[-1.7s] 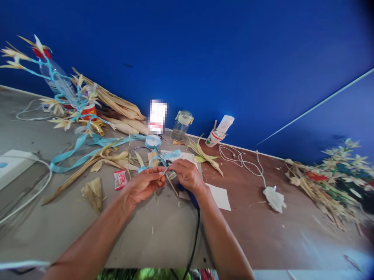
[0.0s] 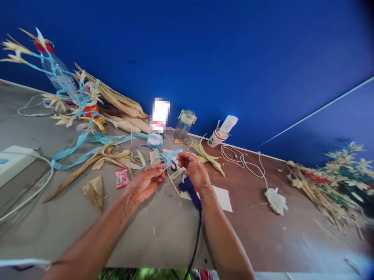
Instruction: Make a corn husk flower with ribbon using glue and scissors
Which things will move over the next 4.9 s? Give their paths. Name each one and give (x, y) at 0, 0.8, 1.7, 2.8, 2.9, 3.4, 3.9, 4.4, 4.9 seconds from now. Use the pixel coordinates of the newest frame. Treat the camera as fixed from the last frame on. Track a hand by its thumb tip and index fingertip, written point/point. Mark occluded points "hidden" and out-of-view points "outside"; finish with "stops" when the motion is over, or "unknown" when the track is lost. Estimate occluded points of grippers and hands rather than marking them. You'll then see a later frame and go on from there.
left hand: (165, 172)/(166, 167) (167, 174)/(171, 173) (169, 171)/(169, 174) (170, 171)/(169, 180) (170, 171)/(168, 182) (168, 172)/(169, 176) (170, 174)/(173, 176) (170, 172)/(173, 171) (171, 172)/(173, 171)
right hand: (195, 159)/(178, 156) (172, 169)/(173, 170) (174, 166)/(174, 168) (172, 167)/(174, 168) (172, 167)/(174, 169) (171, 166)/(172, 168) (174, 167)/(176, 166) (179, 168)/(176, 166) (173, 168)/(173, 168)

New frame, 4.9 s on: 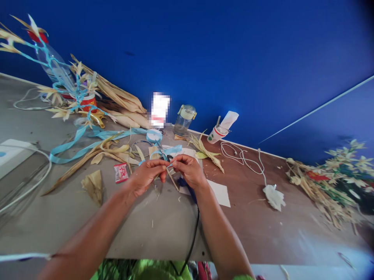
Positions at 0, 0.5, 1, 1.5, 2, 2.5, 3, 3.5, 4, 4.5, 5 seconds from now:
small corn husk flower with blue ribbon-wrapped stem: (165, 170) (168, 166) (161, 177) (161, 175) (162, 176) (168, 168) (160, 178) (160, 175) (160, 177) (169, 151) (166, 152)
left hand: (169, 167)/(172, 166) (169, 169)/(171, 168) (170, 170)/(172, 171) (170, 168)/(171, 169) (170, 171)/(171, 173) (170, 171)/(168, 176) (169, 169)/(168, 178) (170, 171)/(166, 178) (169, 169)/(170, 169) (169, 163)/(169, 159) (170, 163)/(169, 161)
right hand: (172, 163)/(172, 163) (171, 163)/(171, 168) (171, 164)/(170, 169) (178, 161)/(174, 154) (170, 168)/(172, 169) (172, 164)/(172, 168) (173, 168)/(169, 173) (172, 168)/(165, 171) (173, 168)/(165, 167) (168, 161)/(167, 163) (166, 164)/(168, 166)

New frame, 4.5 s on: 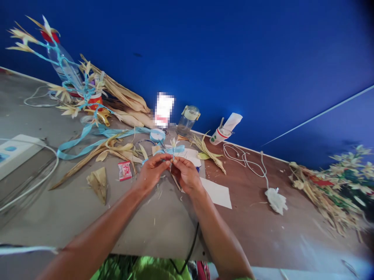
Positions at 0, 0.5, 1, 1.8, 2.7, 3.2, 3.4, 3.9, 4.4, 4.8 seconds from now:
small corn husk flower with blue ribbon-wrapped stem: (174, 150) (170, 152) (165, 152) (162, 153) (160, 155) (161, 154) (160, 155) (160, 154) (166, 153) (164, 154)
left hand: (173, 162)/(173, 158) (174, 162)/(172, 161) (170, 157)/(167, 155) (166, 154)/(163, 158) (164, 153)/(160, 157) (165, 155)/(164, 152) (164, 154)/(158, 158) (158, 149)/(162, 149) (172, 161)/(169, 160) (170, 161)/(168, 162)

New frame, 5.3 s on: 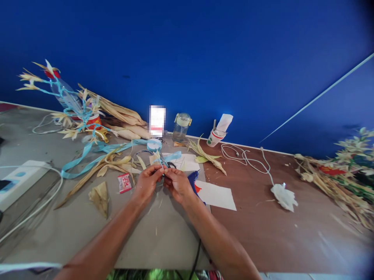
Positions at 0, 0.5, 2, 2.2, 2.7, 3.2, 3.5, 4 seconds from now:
blue hot glue gun: (193, 180) (193, 180) (193, 180) (193, 180) (187, 186) (189, 186) (205, 176) (182, 176)
left hand: (165, 169)/(166, 168) (158, 166)/(158, 168) (166, 171)/(163, 172) (166, 172)/(164, 174) (162, 170)/(162, 171) (161, 169)/(161, 170) (160, 167)/(159, 168) (156, 167)/(157, 168)
right hand: (162, 170)/(165, 174) (166, 168)/(165, 166) (167, 174)/(169, 176) (167, 174)/(172, 175) (192, 185)/(196, 181) (192, 195)/(194, 188) (207, 185)/(198, 181) (185, 186)/(180, 186)

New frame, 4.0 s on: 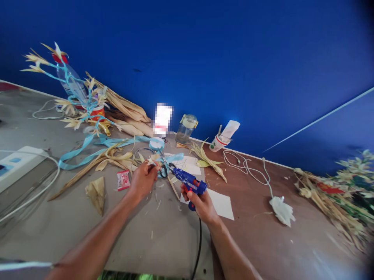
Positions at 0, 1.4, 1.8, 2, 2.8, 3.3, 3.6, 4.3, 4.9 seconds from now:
small corn husk flower with blue ribbon-wrapped stem: (155, 162) (157, 163) (154, 163) (153, 162) (163, 169) (162, 169) (163, 170) (160, 168) (165, 171)
right hand: (188, 191)/(181, 190) (181, 195)/(181, 199) (184, 190)/(186, 187) (188, 192)/(190, 186) (179, 180)/(173, 173) (175, 182)/(169, 176) (177, 185)/(167, 177) (188, 184)/(182, 177) (179, 177)/(179, 178)

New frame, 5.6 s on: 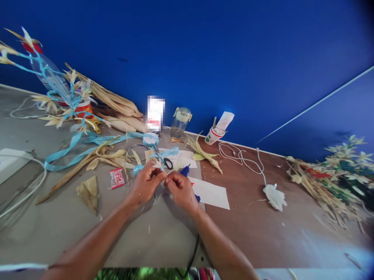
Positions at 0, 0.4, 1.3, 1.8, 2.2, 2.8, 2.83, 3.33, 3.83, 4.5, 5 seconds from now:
small corn husk flower with blue ribbon-wrapped stem: (160, 173) (165, 174) (166, 174) (154, 162) (162, 172) (166, 175) (166, 175) (171, 173) (173, 175) (172, 175) (170, 178)
left hand: (167, 173)/(163, 174) (170, 174)/(166, 178) (170, 172)/(162, 178) (161, 164)/(156, 167) (165, 168)/(162, 171) (170, 172)/(164, 177) (170, 172)/(164, 177) (168, 175)/(162, 180) (173, 180)/(172, 180) unknown
right hand: (166, 181)/(168, 187) (168, 181)/(169, 191) (165, 178)/(165, 184) (189, 164)/(186, 167) (169, 173)/(163, 181) (165, 181)/(168, 184) (165, 181)/(168, 184) (180, 168)/(179, 166) (174, 173)/(178, 173) (174, 174)/(176, 174) (172, 176)/(176, 176)

